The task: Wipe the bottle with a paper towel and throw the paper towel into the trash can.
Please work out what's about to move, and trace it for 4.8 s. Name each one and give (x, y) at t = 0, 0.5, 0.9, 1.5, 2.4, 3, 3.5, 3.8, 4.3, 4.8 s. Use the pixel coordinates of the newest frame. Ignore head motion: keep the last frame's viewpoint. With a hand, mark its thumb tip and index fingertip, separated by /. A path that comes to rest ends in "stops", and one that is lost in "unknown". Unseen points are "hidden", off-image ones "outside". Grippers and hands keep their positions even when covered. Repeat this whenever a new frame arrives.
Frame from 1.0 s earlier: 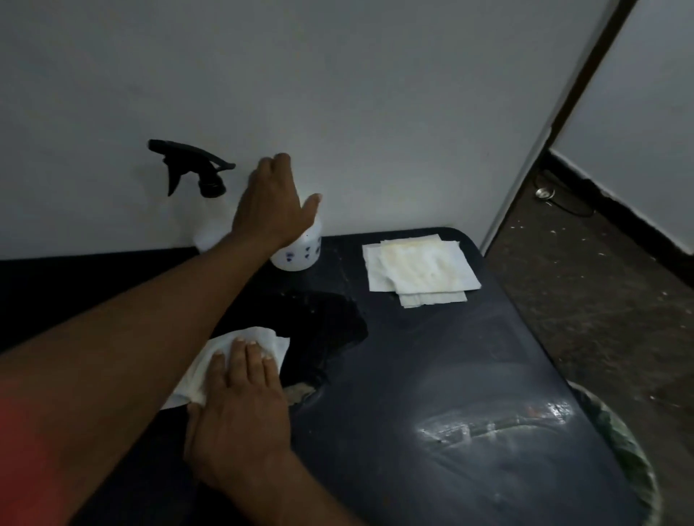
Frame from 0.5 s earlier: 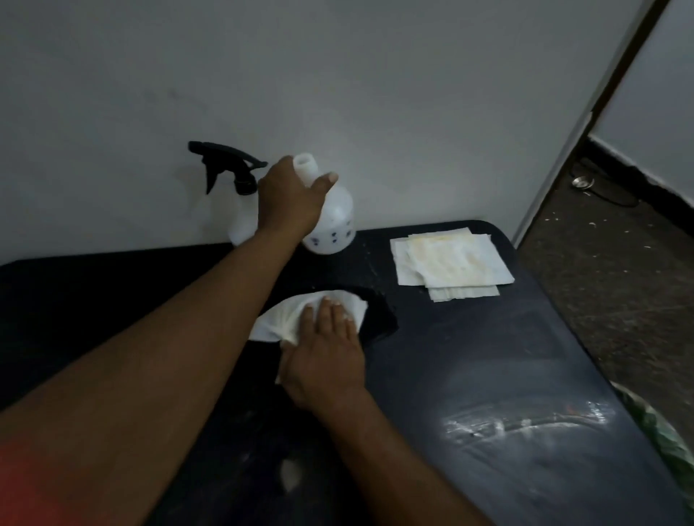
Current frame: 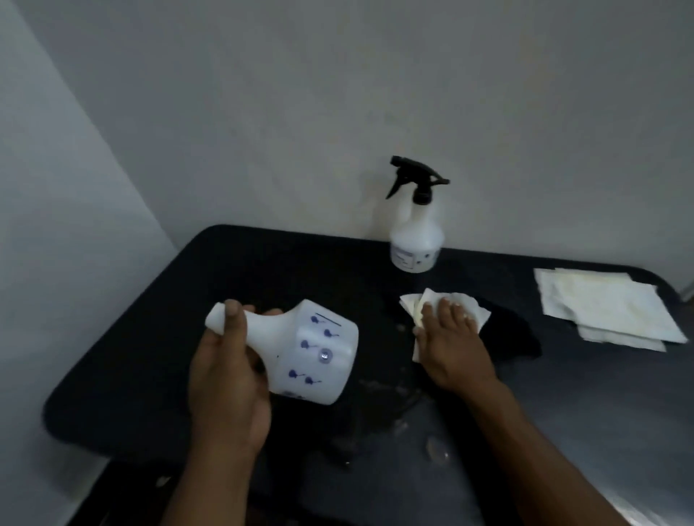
white capless bottle with blue flowers: (300, 349) (241, 386) (188, 369) (282, 429) (487, 499) (495, 516) outside outside outside outside
crumpled white paper towel: (442, 311) (345, 272) (242, 302) (398, 392) (480, 374) (476, 375) (522, 398) outside outside outside
left hand: (236, 309)/(257, 307) (181, 324)/(211, 316) (89, 306)/(141, 300) (234, 329)/(272, 331) (467, 365)/(488, 351) (445, 378)/(470, 388) (469, 364)/(508, 375) (618, 386)/(635, 406) outside (542, 286)/(622, 327)
right hand: (419, 325)/(429, 301) (318, 288)/(334, 262) (224, 337)/(230, 319) (416, 362)/(381, 357) (502, 404)/(467, 357) (477, 404)/(486, 365) (530, 424)/(538, 440) outside outside outside

